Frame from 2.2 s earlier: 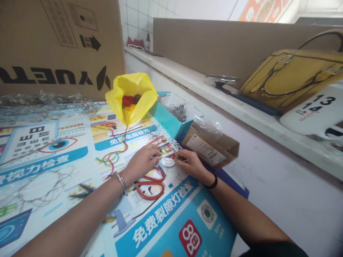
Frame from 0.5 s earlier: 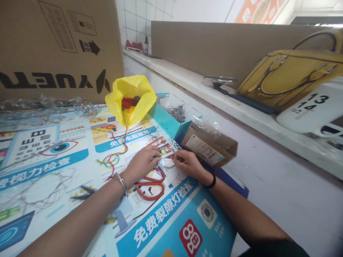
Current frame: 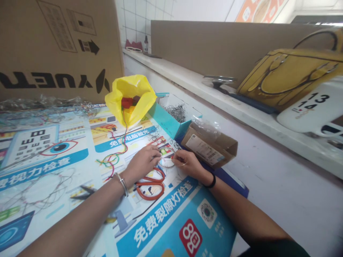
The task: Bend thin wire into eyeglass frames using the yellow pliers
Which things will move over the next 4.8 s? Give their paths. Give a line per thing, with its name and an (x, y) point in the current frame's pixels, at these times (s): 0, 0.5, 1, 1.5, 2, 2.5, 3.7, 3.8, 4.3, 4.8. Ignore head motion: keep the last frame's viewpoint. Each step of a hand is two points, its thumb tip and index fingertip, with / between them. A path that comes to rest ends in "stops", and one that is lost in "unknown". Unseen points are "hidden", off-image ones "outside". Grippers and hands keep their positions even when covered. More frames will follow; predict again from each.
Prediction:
left hand: (159, 158)/(164, 159) (159, 157)/(164, 159) (162, 157)/(165, 157) (166, 154)/(168, 156) (166, 158)/(170, 162) (167, 158)/(168, 166) (159, 152)/(161, 152) (159, 152)/(161, 152) (159, 155)/(163, 158) (161, 161)/(164, 163)
right hand: (173, 160)/(176, 164) (172, 160)/(175, 164) (172, 158)/(173, 161) (175, 155)/(175, 159) (171, 161)/(170, 161) (170, 162)/(169, 162) (171, 162)/(172, 165) stops

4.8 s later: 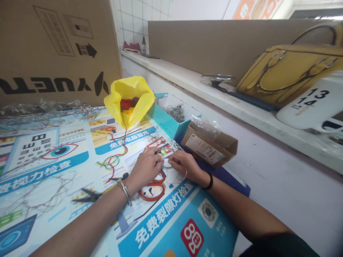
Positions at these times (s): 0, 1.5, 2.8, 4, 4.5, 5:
left hand: (161, 161)/(164, 164) (167, 160)/(171, 155) (160, 153)/(159, 159) stops
right hand: (169, 162)/(170, 165) (174, 157)/(174, 159) (174, 159)/(174, 161) stops

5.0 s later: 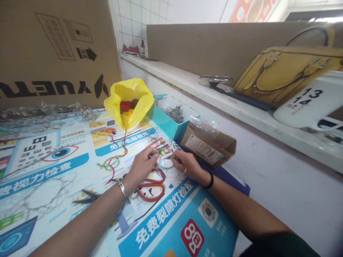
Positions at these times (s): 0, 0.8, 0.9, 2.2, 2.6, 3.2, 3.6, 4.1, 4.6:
left hand: (158, 155)/(159, 157) (157, 155)/(159, 157) (157, 157)/(160, 158) (158, 160)/(163, 159) (158, 161)/(164, 160) (159, 161)/(167, 159) (162, 158)/(170, 156) (164, 157)/(166, 158) (164, 156)/(164, 160)
right hand: (175, 161)/(176, 164) (174, 162)/(175, 164) (173, 161)/(174, 164) (172, 160)/(174, 163) (172, 159)/(173, 163) (172, 156)/(174, 159) (176, 152)/(177, 156) (174, 157)/(174, 160) (172, 160)/(170, 161)

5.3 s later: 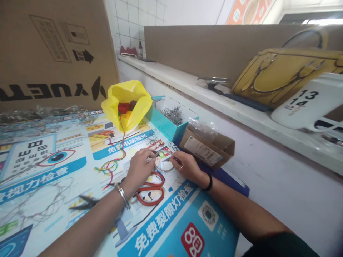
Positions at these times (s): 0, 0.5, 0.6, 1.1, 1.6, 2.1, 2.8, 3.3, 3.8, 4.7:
left hand: (153, 159)/(155, 159) (153, 159)/(156, 160) (153, 159)/(156, 160) (153, 159)/(156, 160) (157, 162)/(162, 161) (159, 163)/(165, 159) (164, 163)/(168, 164) (159, 159)/(163, 163) (156, 158)/(160, 157) (156, 159)/(161, 159)
right hand: (172, 160)/(173, 164) (171, 160)/(172, 165) (171, 160)/(172, 164) (172, 160)/(172, 165) (171, 160)/(172, 164) (171, 158)/(173, 163) (169, 167)/(168, 164) (171, 163)/(171, 165) (172, 159)/(173, 162) (171, 159)/(169, 162)

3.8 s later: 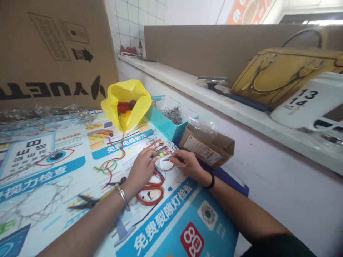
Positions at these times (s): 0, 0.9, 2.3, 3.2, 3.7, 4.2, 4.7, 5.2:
left hand: (155, 157)/(160, 157) (156, 159)/(160, 159) (156, 160)/(160, 159) (156, 160)/(161, 157) (160, 161)/(169, 158) (165, 158)/(167, 157) (163, 159)/(164, 163) (156, 159)/(159, 161)

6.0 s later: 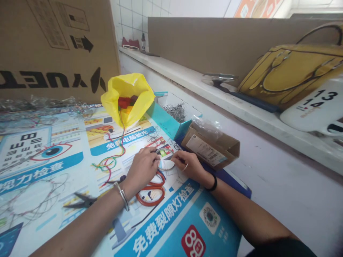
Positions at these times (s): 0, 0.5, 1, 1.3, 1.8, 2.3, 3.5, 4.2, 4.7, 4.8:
left hand: (158, 160)/(161, 160) (158, 160)/(161, 160) (159, 161)/(164, 160) (160, 163)/(167, 162) (163, 161)/(172, 156) (166, 159)/(170, 159) (156, 159)/(157, 161) (155, 159)/(158, 161) (157, 159)/(161, 160) (157, 159)/(161, 160)
right hand: (173, 160)/(173, 163) (173, 160)/(173, 164) (173, 160)/(172, 163) (172, 160)/(173, 163) (178, 154)/(178, 159) (177, 157)/(178, 162) (173, 158)/(174, 162) stops

